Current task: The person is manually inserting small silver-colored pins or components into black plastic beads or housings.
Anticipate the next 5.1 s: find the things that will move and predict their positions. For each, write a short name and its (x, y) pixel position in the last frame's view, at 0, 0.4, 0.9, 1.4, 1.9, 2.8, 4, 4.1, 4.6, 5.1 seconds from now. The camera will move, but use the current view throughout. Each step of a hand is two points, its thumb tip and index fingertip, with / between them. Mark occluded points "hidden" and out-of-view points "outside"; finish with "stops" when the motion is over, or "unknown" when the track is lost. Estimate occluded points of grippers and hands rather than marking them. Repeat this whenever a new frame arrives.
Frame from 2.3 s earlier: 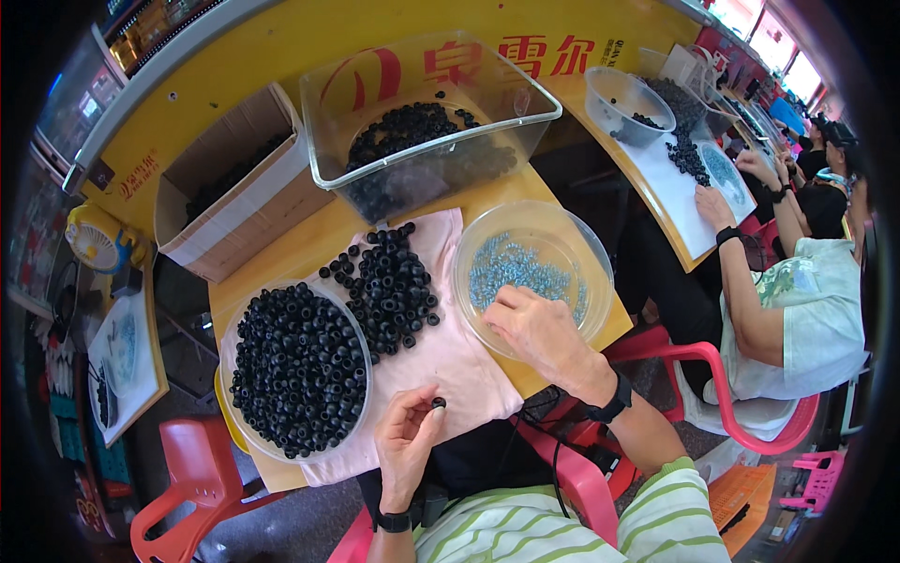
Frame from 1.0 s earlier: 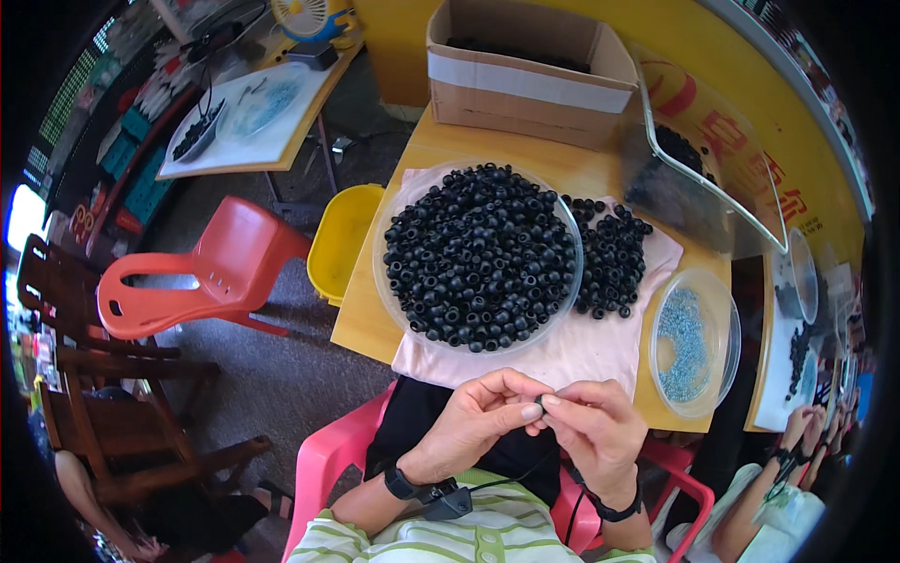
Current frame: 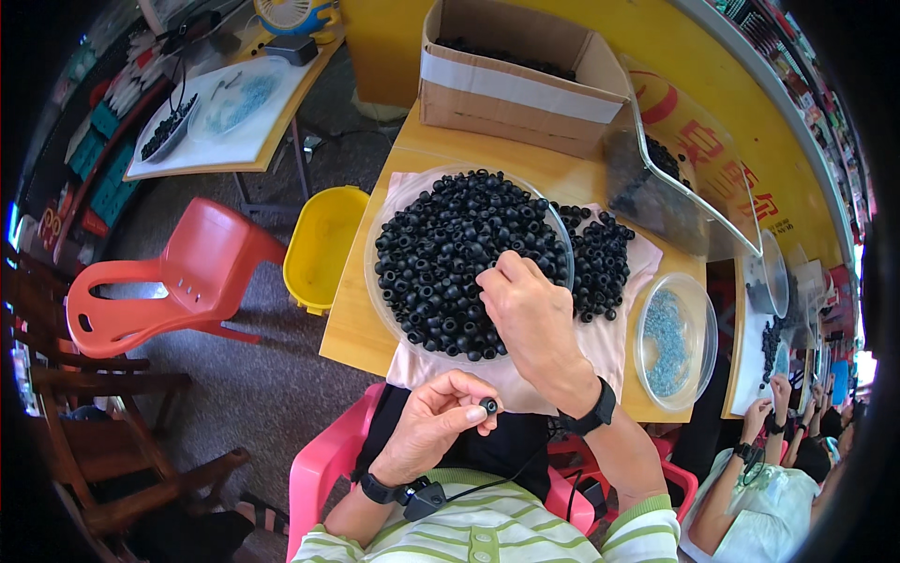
black plastic bead: (488, 405) (495, 415) (512, 415) (515, 418) (534, 411) (549, 415) (711, 198) hidden hidden hidden
small black plastic insert: hidden (503, 293) (567, 368) (563, 370) (559, 408) (554, 411) hidden hidden hidden hidden
black plastic bead: hidden hidden hidden hidden hidden hidden hidden hidden (503, 333) (534, 389)
left hand: (479, 409)/(485, 398) (488, 419)/(493, 408) (507, 420)/(509, 408) (508, 424)/(511, 410) (528, 416)/(526, 402) (536, 420)/(539, 412) (480, 321)/(493, 296) (473, 322)/(484, 297) (499, 346)/(504, 324) (528, 400)/(540, 378)
right hand: (493, 296)/(492, 290) (516, 302)/(520, 292) (575, 377)/(580, 368) (569, 374)/(573, 366) (564, 413)/(568, 402) (560, 419)/(573, 406) (699, 177)/(707, 183) (680, 175)/(685, 191) (649, 343)/(652, 336) (643, 355)/(645, 351)

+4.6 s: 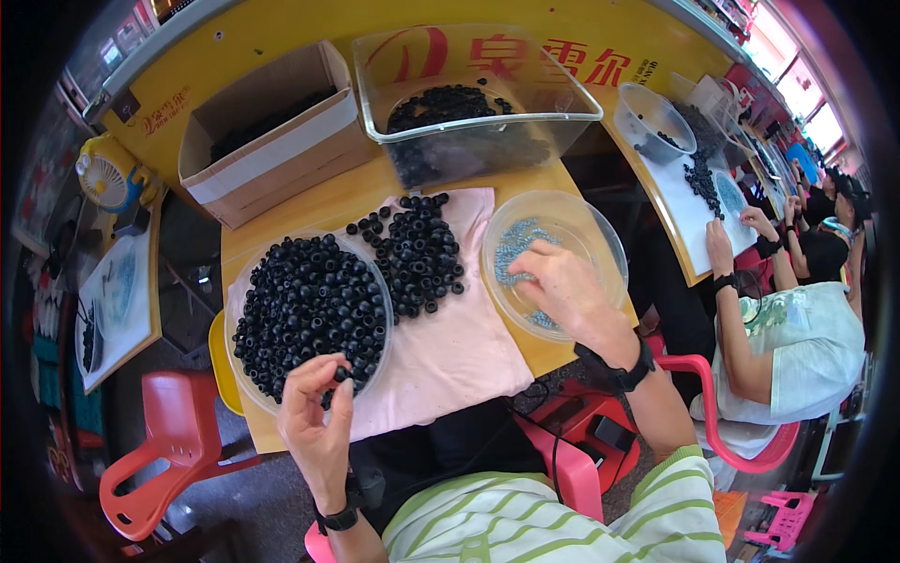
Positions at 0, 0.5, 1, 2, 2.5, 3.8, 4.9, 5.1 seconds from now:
black plastic bead: (342, 374) (424, 397) (428, 398) (434, 406) (435, 399) hidden hidden hidden
clump of small silver-blue components: hidden hidden hidden hidden (515, 304) hidden (452, 370) (455, 370)
left hand: (349, 386)/(334, 369) (427, 408)/(422, 384) (428, 408)/(421, 387) (429, 412)/(435, 398) (427, 395)/(440, 387) (431, 371)/(428, 369) (446, 381)/(443, 364) (449, 381)/(446, 368)
right hand: (525, 283)/(523, 275) (528, 297)/(528, 293) (513, 307)/(513, 300) (522, 288)/(522, 280) (524, 308)/(521, 296) (467, 354)/(457, 343) (464, 373)/(462, 365) (467, 371)/(464, 363)

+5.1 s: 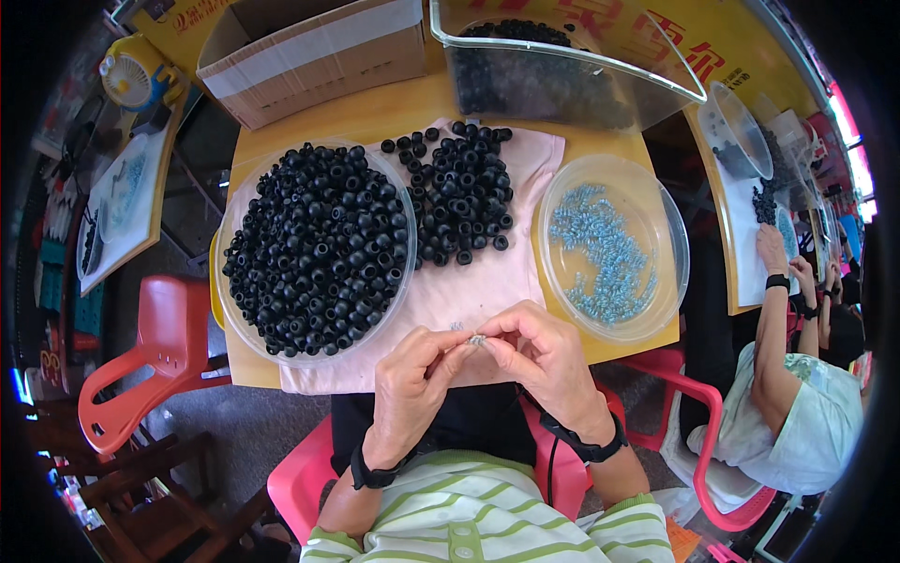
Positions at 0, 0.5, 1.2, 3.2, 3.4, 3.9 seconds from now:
black plastic bead: hidden hidden (419, 381) (311, 435) (309, 434) (317, 426)
left hand: (467, 349)/(467, 333) (459, 359)/(452, 337) (416, 393)/(424, 358) (293, 435)/(314, 426) (296, 435)/(313, 425) (298, 429)/(321, 419)
right hand: (491, 344)/(490, 333) (505, 332)/(509, 324) (511, 330)/(516, 326) (318, 342)/(310, 331) (313, 335)/(305, 322) (321, 320)/(316, 309)

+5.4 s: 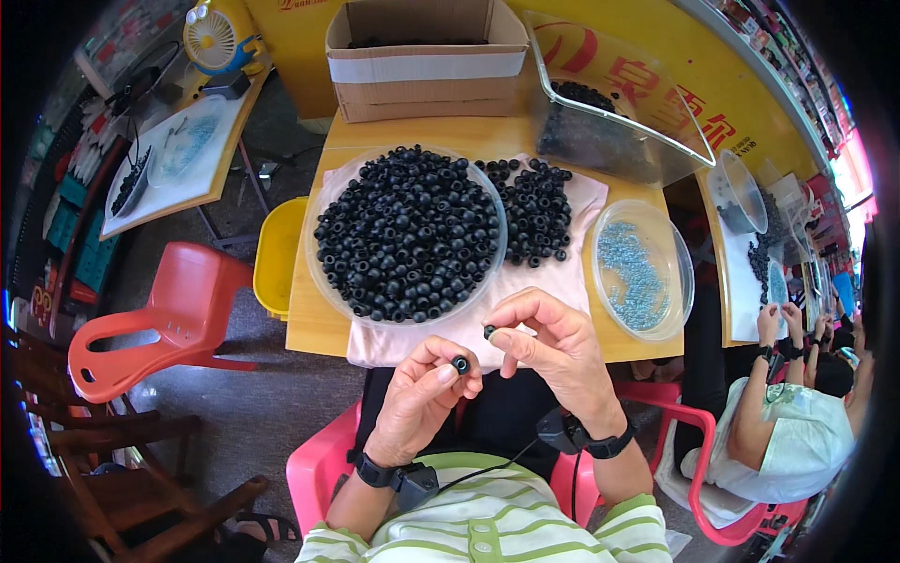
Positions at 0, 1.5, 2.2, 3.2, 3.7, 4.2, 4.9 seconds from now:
black plastic bead: (461, 365) (479, 336) (494, 339) (505, 354) (512, 359) (516, 356) (630, 148)
small black plastic insert: (489, 332) (505, 319) (515, 320) (523, 349) (521, 355) hidden hidden
left hand: (445, 367)/(459, 356) (467, 341)/(474, 328) (481, 347)/(487, 333) (491, 363)/(498, 347) (499, 368)/(506, 354) (503, 363)/(504, 358) (458, 301)/(460, 276)
right hand: (498, 333)/(491, 319) (513, 329)/(513, 312) (521, 332)/(520, 311) (533, 355)/(528, 337) (529, 364)/(523, 343) (523, 372)/(529, 338) (629, 162)/(636, 148)

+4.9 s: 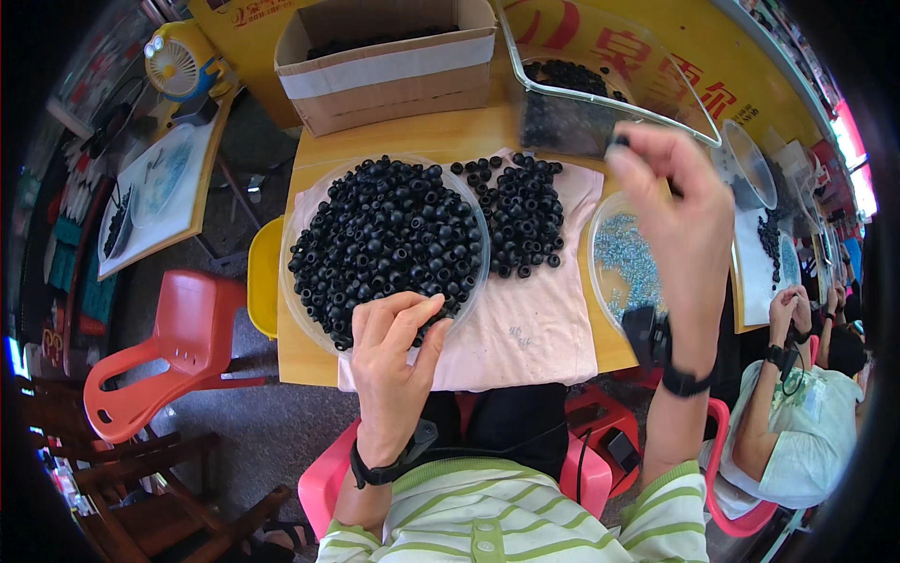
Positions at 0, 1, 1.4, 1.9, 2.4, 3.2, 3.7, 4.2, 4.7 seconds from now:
black plastic bead: hidden hidden (467, 357) (486, 378) (463, 382) (446, 380) (454, 389) (457, 402) (480, 375)
small silver component: hidden hidden (521, 339) (507, 382) hidden hidden hidden hidden hidden
left hand: (440, 325)/(438, 300) (433, 313)/(434, 298) (449, 369)/(457, 341) (478, 392)/(481, 365) (458, 388)/(462, 364) (435, 383)/(442, 371) (443, 394)/(451, 380) (448, 409)/(452, 396) (467, 385)/(475, 364)
right hand: (619, 160)/(627, 141) (529, 351)/(535, 342) (531, 345)/(536, 342) (516, 389)/(520, 378) (482, 398)/(484, 387) (448, 231)/(447, 220) (446, 232)/(444, 220) (436, 237)/(440, 226) (539, 348)/(530, 336)

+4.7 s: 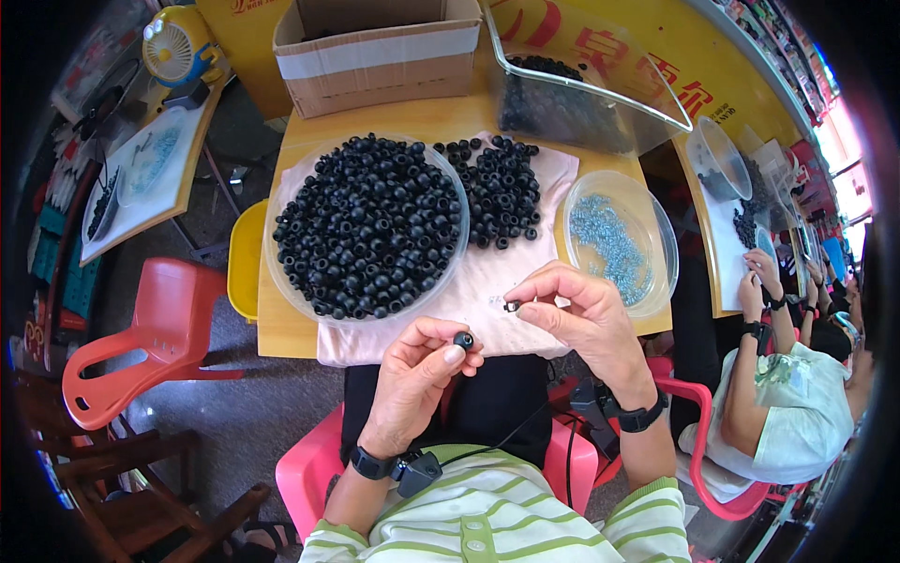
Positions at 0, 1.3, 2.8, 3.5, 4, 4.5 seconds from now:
black plastic bead: (464, 341) (494, 346) hidden hidden hidden hidden
small black plastic insert: (512, 305) (501, 344) hidden hidden hidden hidden
black plastic bead: hidden hidden hidden (429, 282) (457, 359) (462, 369)
left hand: (451, 350)/(459, 330) (480, 357)/(486, 341) (424, 262)/(424, 234) (432, 295)/(424, 271) (448, 368)/(451, 337) (461, 382)/(458, 359)
right hand: (522, 311)/(513, 300) (512, 356)/(507, 328) (594, 101)/(604, 89) (500, 314)/(499, 308) (504, 356)/(505, 331) (475, 386)/(472, 362)

